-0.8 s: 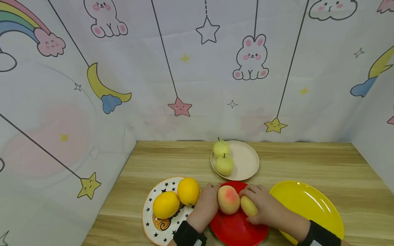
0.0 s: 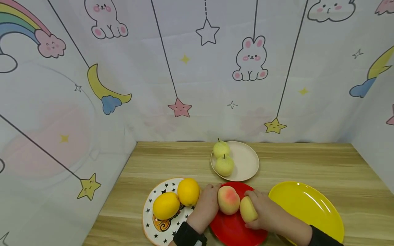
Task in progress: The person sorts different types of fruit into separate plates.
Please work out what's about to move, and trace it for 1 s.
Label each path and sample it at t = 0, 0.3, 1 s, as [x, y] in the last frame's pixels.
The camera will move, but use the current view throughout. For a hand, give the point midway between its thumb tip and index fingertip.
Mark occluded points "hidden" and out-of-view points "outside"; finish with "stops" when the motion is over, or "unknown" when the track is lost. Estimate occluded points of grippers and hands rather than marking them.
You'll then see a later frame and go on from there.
right hand: [240, 209] [239, 209] [244, 196]

